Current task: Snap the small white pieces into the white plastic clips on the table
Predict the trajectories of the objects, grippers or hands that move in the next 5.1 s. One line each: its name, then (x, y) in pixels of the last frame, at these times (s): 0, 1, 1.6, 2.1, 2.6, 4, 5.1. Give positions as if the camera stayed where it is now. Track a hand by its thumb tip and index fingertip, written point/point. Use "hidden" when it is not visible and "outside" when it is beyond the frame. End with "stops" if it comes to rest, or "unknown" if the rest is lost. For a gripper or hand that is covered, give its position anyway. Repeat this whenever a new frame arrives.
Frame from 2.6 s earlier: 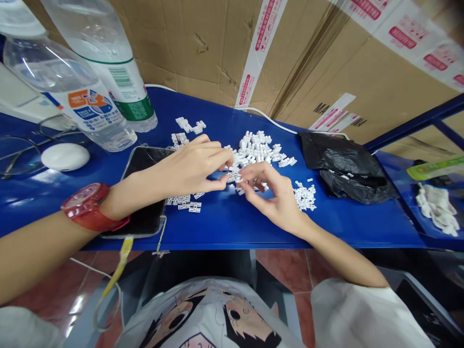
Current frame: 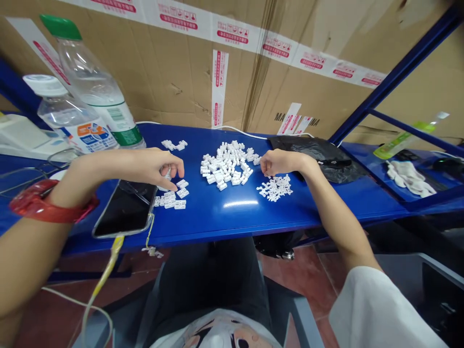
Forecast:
white plastic clip: hidden (203, 159) (211, 158) (212, 157) (211, 162) (218, 171) (217, 169)
small white piece: hidden (217, 148) (214, 157) (215, 156) hidden hidden hidden
small white piece: hidden hidden hidden hidden hidden (269, 159) (222, 168)
left hand: (172, 183)/(176, 178) (204, 166)/(209, 159) (215, 164)/(211, 156) (215, 164)/(215, 154) (213, 166)/(217, 164) (217, 176)/(221, 171) (217, 176)/(217, 170)
right hand: (268, 176)/(265, 176) (219, 149)/(220, 148) (215, 159)/(217, 161) (218, 159)/(217, 161) (213, 161)/(219, 162) (270, 163)/(272, 163) (223, 174)/(223, 170)

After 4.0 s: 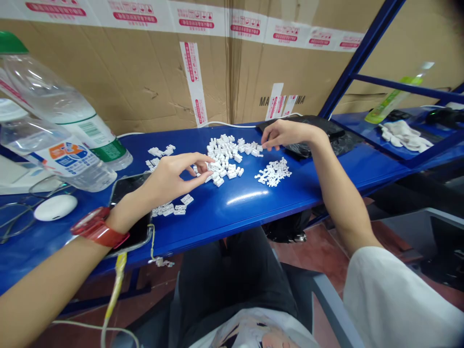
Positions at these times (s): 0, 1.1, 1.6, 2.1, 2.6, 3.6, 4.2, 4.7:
white plastic clip: hidden hidden hidden hidden hidden (202, 181) (210, 168) (211, 165)
small white piece: (262, 146) (215, 163) (216, 168) hidden hidden hidden hidden hidden
left hand: (211, 172)/(214, 166) (211, 172)/(210, 167) (211, 173)/(211, 170) (214, 172)/(217, 169) (203, 197)/(181, 191) (203, 186)/(199, 181) (212, 174)/(210, 166) (214, 172)/(211, 164)
right hand: (264, 150)/(266, 149) (217, 169)/(217, 165) (215, 174)/(219, 167) (209, 175)/(214, 176) (226, 155)/(232, 150) (276, 158)/(269, 159) (225, 161)/(224, 159) (213, 165)/(218, 163)

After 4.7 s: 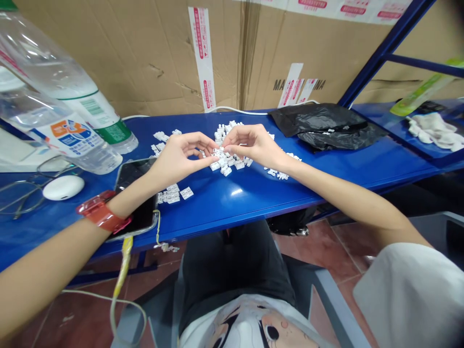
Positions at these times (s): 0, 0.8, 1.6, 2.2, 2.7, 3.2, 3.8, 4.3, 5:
small white piece: hidden hidden hidden (271, 157) (236, 159) (222, 151) hidden hidden hidden
left hand: (221, 160)/(218, 152) (220, 159)/(219, 151) (222, 161)/(223, 154) (221, 159)/(222, 151) (221, 160)/(219, 154) (223, 159)/(216, 155) (224, 158)/(220, 154) (225, 161)/(219, 157) (190, 198)/(183, 179)
right hand: (221, 153)/(226, 151) (218, 153)/(224, 152) (214, 152)/(230, 161) (268, 160)/(276, 156) (238, 162)/(240, 159) (218, 155)/(226, 153) (217, 160)/(222, 156) (221, 163)/(229, 161) (261, 167)/(266, 164)

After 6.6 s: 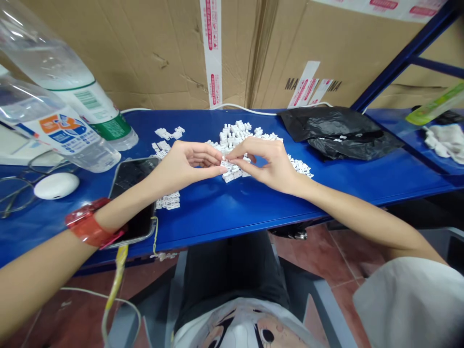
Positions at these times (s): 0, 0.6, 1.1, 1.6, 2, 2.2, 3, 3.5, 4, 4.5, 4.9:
white plastic clip: (225, 163) (223, 163) (226, 159) (226, 161) (228, 163) (225, 159) (221, 155) (222, 154) (223, 153) (224, 156) hidden
small white piece: hidden hidden hidden hidden (244, 159) (232, 157) (227, 156) hidden hidden hidden hidden
left hand: (227, 172)/(224, 165) (227, 167)/(227, 164) (226, 165)/(226, 158) (225, 167)/(225, 160) (228, 169)/(225, 164) (227, 166)/(220, 164) (222, 161)/(215, 158) (222, 161)/(219, 158) (223, 159)/(219, 155) (223, 161)/(220, 157) (201, 204)/(197, 144)
right hand: (232, 160)/(228, 166) (219, 165)/(232, 173) (276, 184)/(280, 180) (281, 186)/(286, 183) (242, 167)/(251, 161) (227, 160)/(237, 156) (227, 157)/(234, 158) (225, 159)/(229, 157) (227, 156)/(234, 158) (219, 162)/(222, 160) (228, 154)/(235, 152)

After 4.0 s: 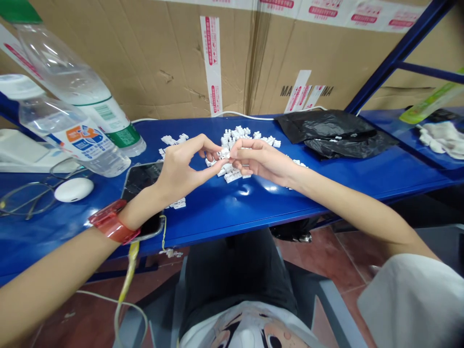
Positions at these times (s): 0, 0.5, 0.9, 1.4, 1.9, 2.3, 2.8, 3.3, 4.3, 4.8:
bunch of white plastic clips: (177, 203) (177, 203) (177, 203) (179, 173) (202, 156) (205, 151) (203, 151) hidden hidden hidden
small white piece: hidden hidden hidden hidden hidden hidden (241, 125) (230, 140) (227, 144) (228, 143)
left hand: (225, 160)/(221, 156) (225, 161)/(222, 158) (205, 201)/(201, 147) (196, 182)/(179, 148) (215, 156)/(201, 129) (210, 158)/(202, 145) (204, 158)/(200, 147) (207, 155)/(208, 151) (230, 151)/(220, 154) (231, 148)/(222, 152)
right hand: (229, 157)/(235, 159) (222, 161)/(224, 161) (229, 155)/(236, 154) (261, 176)/(255, 140) (264, 179)/(258, 158) (266, 162)/(262, 165) (243, 125)/(240, 127) (232, 141)/(231, 143) (230, 143)/(229, 149) (233, 142)/(231, 150)

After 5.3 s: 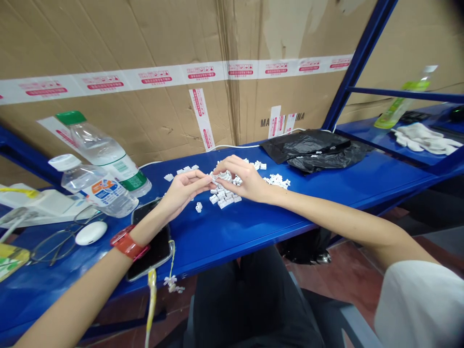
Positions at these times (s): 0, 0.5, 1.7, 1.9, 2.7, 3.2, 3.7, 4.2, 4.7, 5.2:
small white piece: hidden hidden (265, 171) (244, 163) (219, 183) (219, 184) hidden hidden hidden hidden
left hand: (216, 179)/(210, 184) (220, 182)/(218, 183) (221, 185)/(215, 178) (224, 190)/(217, 180) (223, 191)/(217, 182) (226, 193)/(217, 186) (226, 194)/(218, 186) (226, 193)/(217, 185) (224, 188)/(216, 182) (223, 192)/(218, 190)
right hand: (216, 180)/(215, 180) (216, 182)/(216, 183) (271, 171)/(267, 175) (249, 167)/(245, 169) (221, 184)/(223, 186) (220, 186)/(222, 189) (221, 183)/(222, 187) (222, 182)/(224, 187) (221, 184)/(220, 186) (223, 183)/(224, 184)

